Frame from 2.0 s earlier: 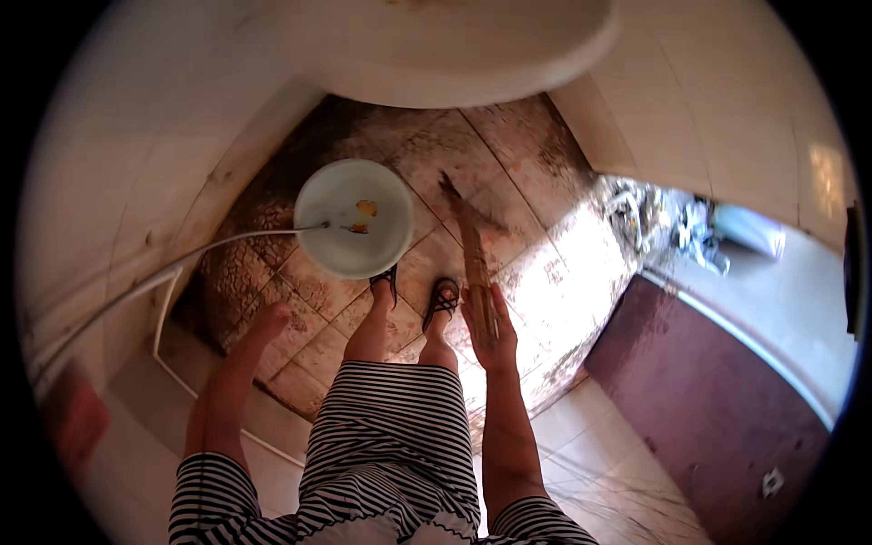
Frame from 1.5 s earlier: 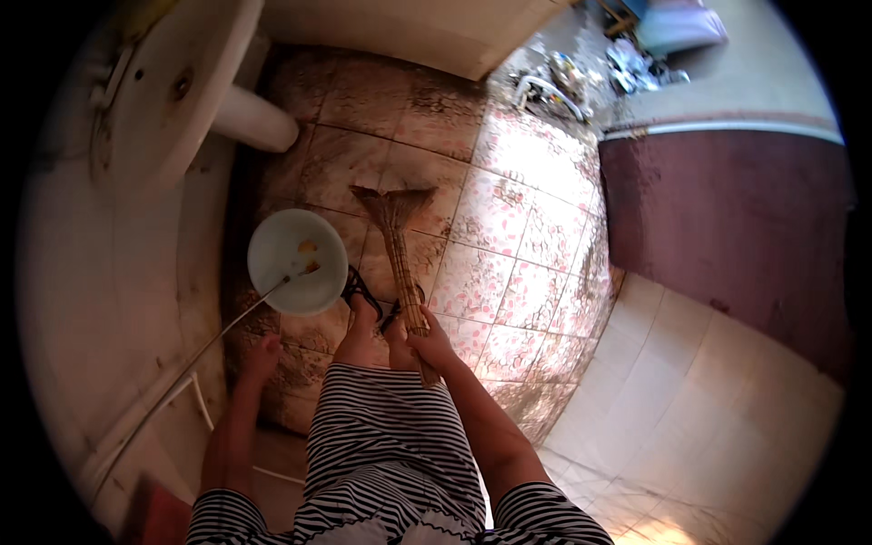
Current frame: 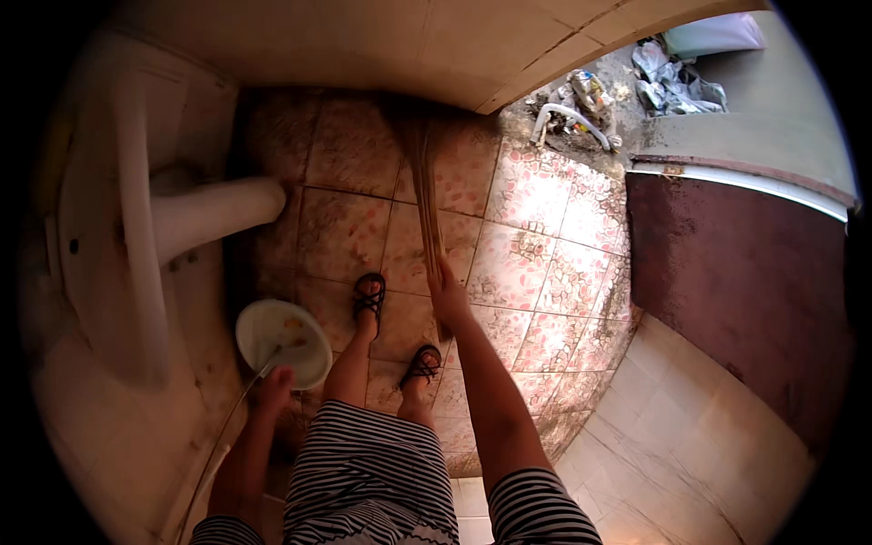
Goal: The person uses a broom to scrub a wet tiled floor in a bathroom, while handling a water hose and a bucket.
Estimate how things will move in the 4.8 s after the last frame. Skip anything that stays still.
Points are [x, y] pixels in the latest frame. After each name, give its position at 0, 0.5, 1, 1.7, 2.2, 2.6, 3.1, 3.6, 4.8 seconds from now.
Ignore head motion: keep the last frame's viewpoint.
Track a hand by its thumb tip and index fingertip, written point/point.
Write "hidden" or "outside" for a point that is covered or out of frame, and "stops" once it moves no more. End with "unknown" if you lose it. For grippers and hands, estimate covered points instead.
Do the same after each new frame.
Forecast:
straw broom: [428, 218] [396, 193] [461, 191] [397, 124] [286, 128] [416, 143] [488, 196] [431, 207] [503, 280]
left hand: [288, 374]/[287, 372] [287, 378]/[288, 378] [309, 365]/[309, 363] [414, 387]/[409, 385] [433, 368]/[431, 366] [458, 356]/[456, 356] [590, 346]/[585, 348] [599, 330]/[595, 331] [661, 235]/[658, 235]
right hand: [431, 285]/[441, 266] [465, 234]/[469, 218] [579, 228]/[579, 214] [483, 140]/[481, 128] [359, 107]/[374, 100] [496, 146]/[516, 146] [560, 163]/[569, 147] [498, 184]/[517, 166] [518, 233]/[507, 204]

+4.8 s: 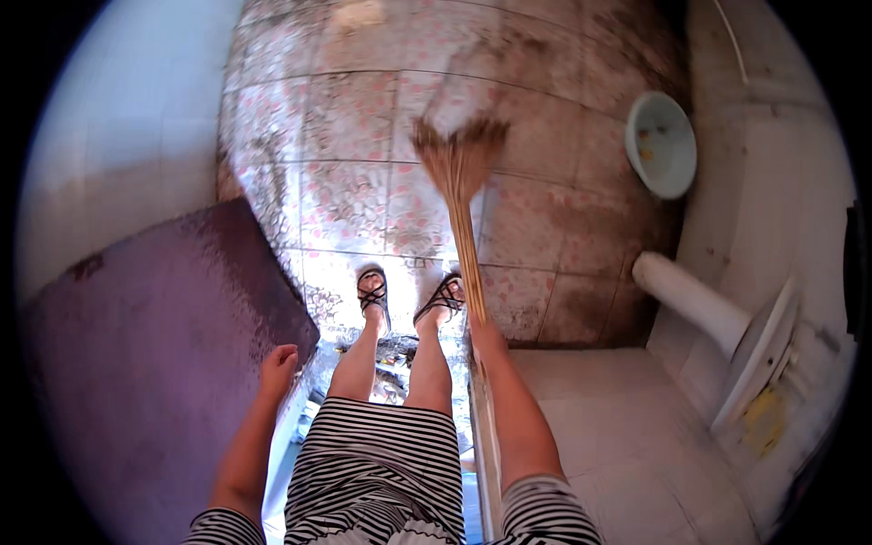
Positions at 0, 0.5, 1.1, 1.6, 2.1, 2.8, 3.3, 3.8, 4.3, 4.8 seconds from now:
straw broom: [463, 234] [340, 211] [318, 269] [306, 212] [351, 248] [346, 213] [276, 198] [251, 173] [279, 79] [267, 133]
left hand: [295, 353]/[294, 346] [291, 364]/[286, 356] [230, 355]/[229, 363] [225, 354]/[228, 361] [227, 362]/[229, 371] [236, 354]/[235, 367] [247, 327]/[243, 337] [276, 175]/[265, 193] [282, 123]/[262, 121] [283, 166]/[267, 164]
right hand: [477, 309]/[482, 324] [384, 275]/[412, 278] [380, 292]/[407, 285] [349, 250]/[380, 250] [403, 285]/[434, 286] [393, 253]/[430, 255] [310, 236]/[337, 219] [267, 202]/[284, 187] [276, 155]/[295, 141] [255, 189]/[280, 184]

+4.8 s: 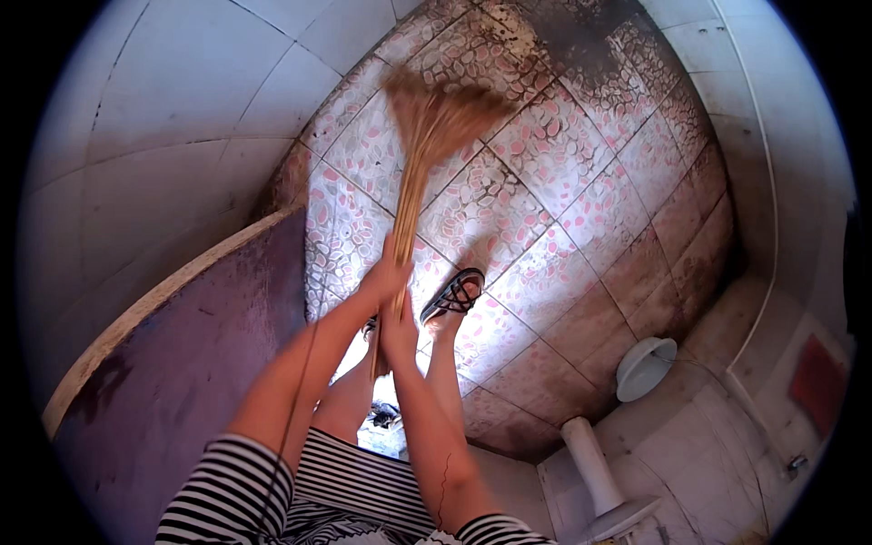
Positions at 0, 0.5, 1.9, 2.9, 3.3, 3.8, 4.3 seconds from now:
straw broom: [410, 204] [402, 247] [499, 181] [440, 115] [440, 49] [413, 64] [453, 41]
left hand: [405, 261]/[378, 227] [405, 306]/[383, 271] [471, 221]/[451, 197] [281, 303]/[276, 294] [248, 251]/[242, 242] [259, 229]/[255, 222] [270, 175]/[265, 171]
right hand: [379, 298]/[397, 288] [382, 340]/[405, 328] [491, 241]/[496, 234] [417, 224]/[445, 216] [381, 95]/[417, 100] [369, 133]/[409, 130] [398, 91]/[430, 99]

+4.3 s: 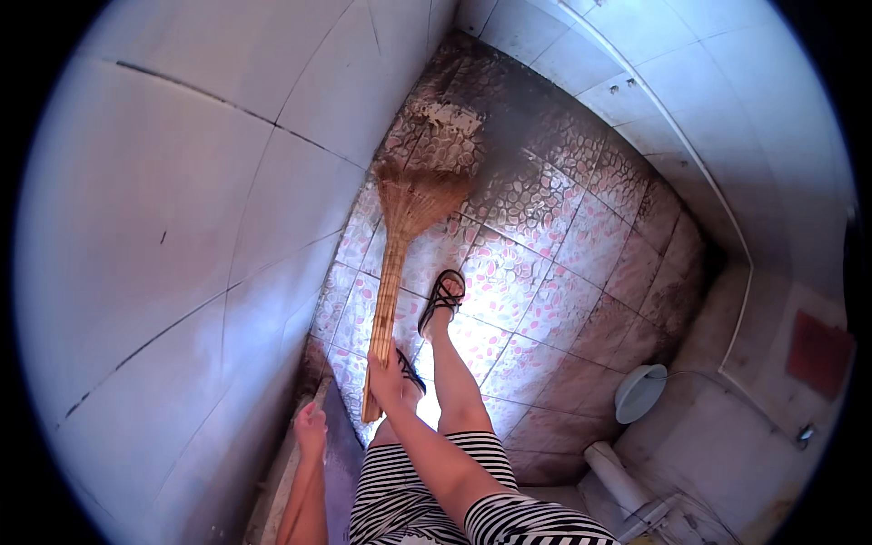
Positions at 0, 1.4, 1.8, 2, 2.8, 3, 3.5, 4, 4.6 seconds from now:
straw broom: [391, 272] [431, 152] [533, 93] [571, 57] [628, 160] [580, 122] [607, 149] [605, 260] [527, 196]
left hand: [321, 410]/[314, 401] [352, 279]/[346, 273] [356, 245]/[352, 242] [362, 236]/[356, 235] [363, 249]/[354, 244] [371, 250]/[364, 244] [358, 247]/[349, 241] [362, 215]/[357, 210] [386, 230]/[381, 221]
right hand: [369, 344]/[391, 328] [423, 218]/[441, 211] [569, 145]/[569, 129] [595, 67]/[596, 63] [672, 211]/[673, 232] [634, 198]/[636, 192] [657, 189]/[655, 205] [584, 335]/[587, 345] [506, 254]/[525, 248]

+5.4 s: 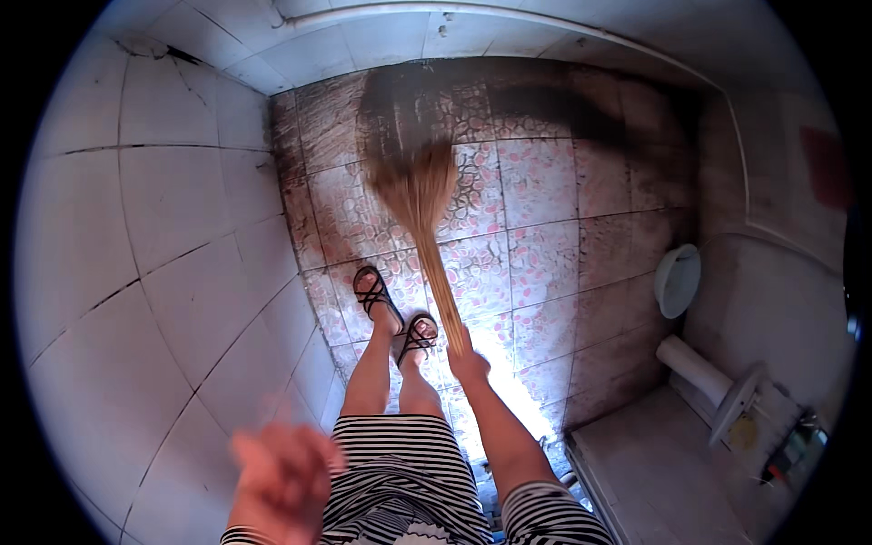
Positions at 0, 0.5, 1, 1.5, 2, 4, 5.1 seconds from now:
straw broom: [428, 252] [414, 201] [428, 176] [472, 224] [441, 276] [446, 115] [339, 90]
left hand: [293, 518]/[284, 493] outside outside [439, 475]/[425, 417] [398, 349]/[397, 323] [442, 134]/[443, 137] [264, 122]/[284, 88]
right hand: [441, 354]/[457, 330] [419, 287]/[442, 263] [428, 254]/[452, 239] [460, 330]/[478, 319] [443, 362]/[463, 348] [514, 136]/[502, 140] [360, 207]/[374, 206]

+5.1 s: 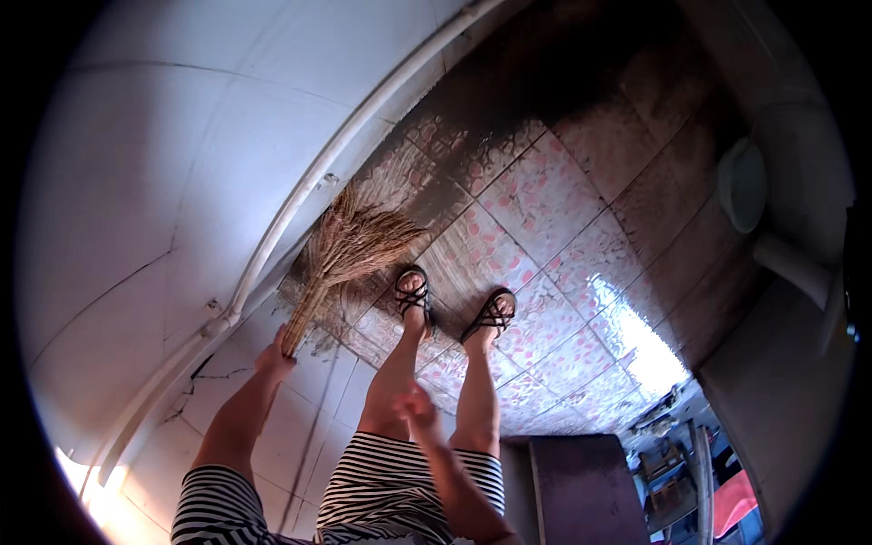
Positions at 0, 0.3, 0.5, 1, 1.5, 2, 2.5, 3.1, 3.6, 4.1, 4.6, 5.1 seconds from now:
straw broom: [322, 279] [363, 249] [411, 152] [378, 233] [471, 218] [408, 308] [435, 247] [519, 218] [442, 310] [371, 387] [431, 235] [609, 122]
left hand: [296, 358]/[285, 320] [337, 311]/[325, 282] [379, 210]/[370, 192] [359, 287]/[355, 285] [456, 276]/[451, 280] [407, 356]/[389, 352] [446, 287]/[433, 283] [451, 243]/[439, 224] [373, 419]/[371, 414] [384, 415]/[390, 409] [484, 225]/[484, 228] [638, 180]/[601, 151]
right hand: [398, 402]/[410, 380] [517, 376]/[522, 361] [540, 385]/[547, 371] [533, 400]/[537, 386] [449, 372]/[469, 344] [388, 400]/[379, 403] [421, 337]/[404, 346] [521, 296]/[500, 308] [520, 376]/[526, 374] [424, 442]/[429, 423] [500, 267]/[491, 250] [654, 216]/[643, 198]

